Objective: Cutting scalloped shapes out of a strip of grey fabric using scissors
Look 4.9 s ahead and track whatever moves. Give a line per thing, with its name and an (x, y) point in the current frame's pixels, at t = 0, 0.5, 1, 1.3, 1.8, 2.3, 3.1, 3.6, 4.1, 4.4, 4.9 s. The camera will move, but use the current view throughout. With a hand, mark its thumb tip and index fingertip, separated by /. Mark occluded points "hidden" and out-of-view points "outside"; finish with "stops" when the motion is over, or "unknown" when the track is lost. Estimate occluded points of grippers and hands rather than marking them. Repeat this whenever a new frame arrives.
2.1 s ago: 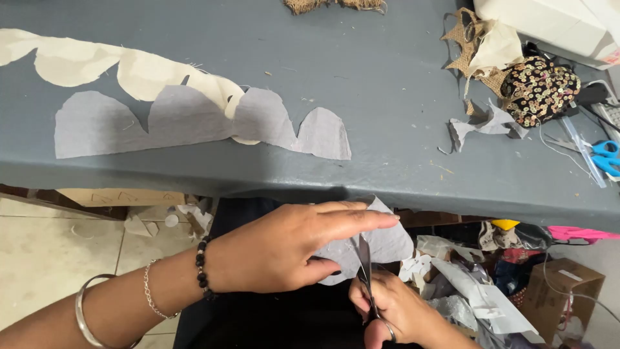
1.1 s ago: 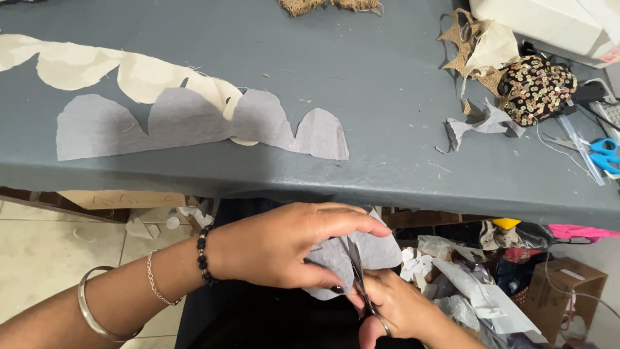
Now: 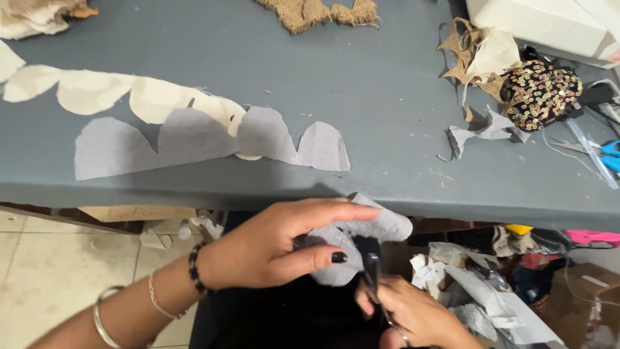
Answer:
metal scissors: (373, 286) (399, 284) (415, 243) (409, 251) (399, 264) (366, 283) (359, 274) stops
grey fabric piece: (351, 238) (367, 237) (301, 180) (298, 191) (295, 194) (299, 193) (305, 199) (305, 201) stops
left hand: (332, 251)/(373, 216) (338, 258)/(364, 255) (320, 220)/(319, 173) (326, 249)/(335, 217) (324, 240)/(324, 213) (333, 238)/(326, 210) (347, 251)/(340, 226) (349, 252)/(340, 229) (353, 252)/(340, 223) stops
right hand: (400, 337)/(370, 313) (413, 347)/(385, 301) (417, 319)/(405, 272) (411, 319)/(380, 284) (362, 319)/(368, 275) (367, 342)/(373, 305) (354, 329)/(359, 294) (352, 324)/(355, 289) (356, 321)/(357, 298) (349, 315)/(359, 300) (345, 319)/(357, 301)

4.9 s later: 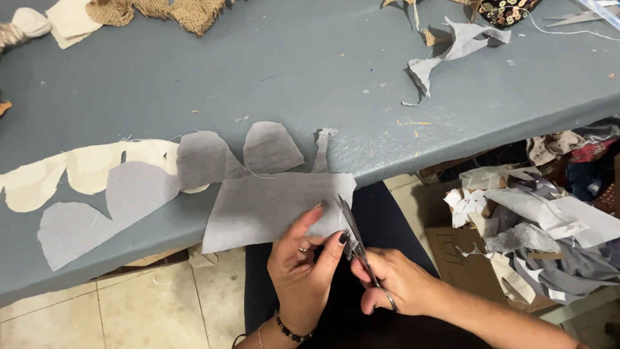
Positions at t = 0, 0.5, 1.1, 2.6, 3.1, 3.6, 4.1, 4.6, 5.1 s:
metal scissors: (362, 252) (363, 251) (361, 256) (359, 245) (366, 261) (365, 252) (366, 257) (373, 268) (374, 266)
grey fabric piece: (279, 208) (279, 210) (303, 224) (297, 232) (299, 230) (301, 230) (291, 232) (293, 242) (301, 249)
left hand: (342, 237)/(320, 212) (340, 239)/(319, 212) (338, 240)/(328, 221) (331, 258)/(318, 208) (331, 260)/(320, 208) (330, 260)/(317, 209) (311, 272)/(311, 212) (290, 288)/(322, 211) (293, 297)/(332, 228)
right hand: (355, 306)/(369, 280) (354, 306)/(374, 284) (372, 314)/(366, 281) (373, 315)/(373, 283) (378, 323)/(369, 287) (377, 317)/(376, 287) (371, 321)/(381, 290) (388, 329)/(387, 296) (386, 332)/(383, 296)

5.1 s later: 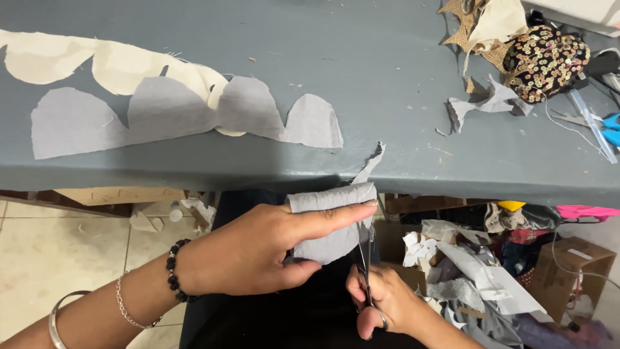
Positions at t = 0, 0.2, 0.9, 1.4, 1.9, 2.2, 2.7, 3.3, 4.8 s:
metal scissors: (367, 267) (366, 265) (362, 274) (365, 273) (362, 269) (360, 273) stops
grey fabric piece: (331, 222) (329, 222) (311, 217) (331, 221) (328, 218) (330, 219) (331, 232) (335, 233) (325, 235)
left hand: (305, 267)/(372, 210) (294, 265)/(369, 208) (307, 273)/(347, 214) (313, 252)/(366, 218) (295, 249)/(362, 207) (296, 257)/(365, 212) (301, 268)/(368, 220) (304, 270)/(374, 219) (288, 269)/(366, 223)

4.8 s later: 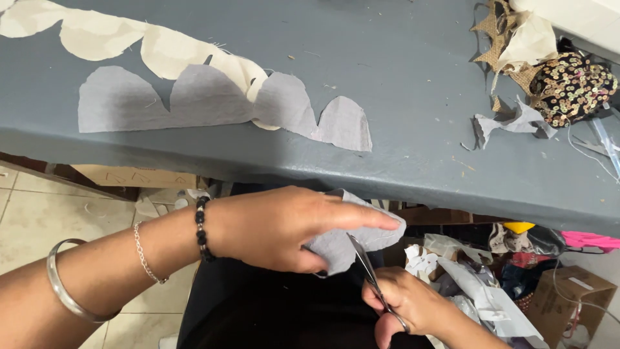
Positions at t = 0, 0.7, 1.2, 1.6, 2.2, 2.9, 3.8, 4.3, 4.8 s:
metal scissors: (372, 278) (368, 275) (366, 278) (365, 283) (362, 286) (367, 282) (464, 238) (470, 268) (391, 275)
grey fabric piece: (353, 235) (350, 240) (351, 249) (351, 254) (350, 259) (353, 243) (372, 245) (349, 221) (377, 193)
left hand: (312, 265)/(396, 226) (327, 260)/(386, 238) (327, 272)/(391, 248) (326, 274)/(393, 257) (321, 279)/(393, 265) (340, 268)/(402, 231) (354, 261)/(375, 244) (348, 252)/(344, 206) (372, 224)/(375, 178)
right hand: (387, 339)/(381, 306) (388, 339)/(382, 303) (388, 341)/(380, 303) (379, 343)/(376, 304) (367, 345)/(375, 303) (398, 340)/(374, 303) (388, 260)/(400, 253) (425, 333)/(416, 284) outside/(391, 312)

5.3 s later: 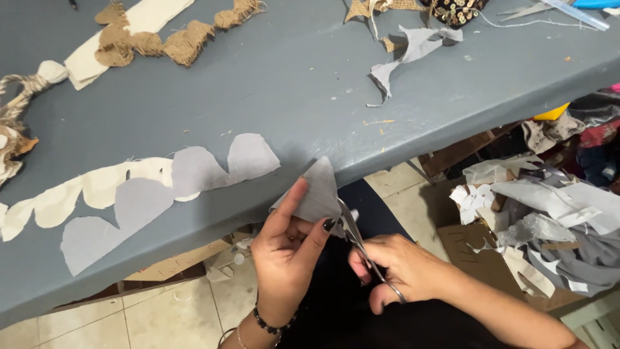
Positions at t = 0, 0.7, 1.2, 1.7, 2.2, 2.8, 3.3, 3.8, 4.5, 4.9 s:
metal scissors: (362, 248) (355, 243) (354, 241) (352, 241) (354, 237) (353, 250) stops
grey fabric piece: (313, 198) (322, 195) (321, 194) (317, 193) (319, 193) (301, 212) (300, 211) (298, 210) (299, 218) (295, 218)
left hand: (326, 226)/(301, 183) (334, 220)/(305, 187) (333, 219)/(301, 187) (332, 220)/(298, 187) (336, 221)/(300, 189) (320, 232)/(289, 195) (327, 229)/(283, 196) (322, 223)/(277, 194) (327, 236)/(295, 202) (323, 239)/(291, 201)
right hand: (360, 311)/(365, 275) (353, 300)/(358, 270) (343, 296)/(361, 274) (349, 302)/(357, 272) (346, 291)/(363, 274) (348, 312)/(366, 280) (357, 310)/(361, 279) (348, 307)/(363, 280) (364, 313)/(363, 282) (350, 311)/(368, 283)

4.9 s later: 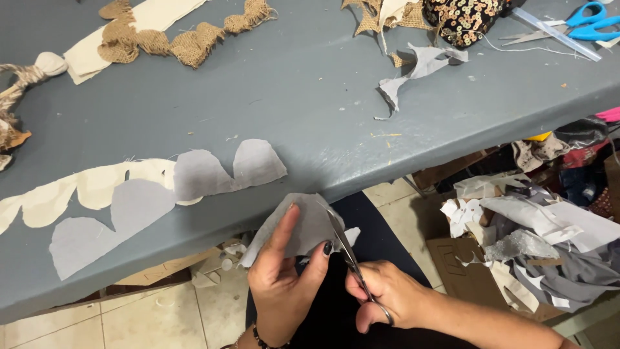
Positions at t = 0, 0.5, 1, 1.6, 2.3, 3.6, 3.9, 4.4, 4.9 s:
metal scissors: (351, 260) (358, 268) (360, 265) (357, 265) (356, 267) (361, 270) stops
grey fabric piece: (297, 229) (303, 233) (302, 235) (303, 233) (301, 234) (296, 244) (293, 241) (290, 246) (276, 231)
left hand: (325, 250)/(293, 211) (327, 259)/(316, 216) (324, 258)/(318, 218) (324, 257)/(314, 216) (326, 260)/(314, 215) (305, 276)/(314, 225) (304, 283)/(318, 225) (293, 286)/(312, 227) (299, 266)/(302, 231)
right hand: (348, 324)/(365, 296) (378, 331)/(363, 297) (375, 325)/(366, 297) (376, 326)/(363, 296) (376, 329)/(363, 300) (373, 333)/(374, 302) (383, 337)/(370, 303) (376, 332)/(373, 300) (374, 333)/(372, 302)

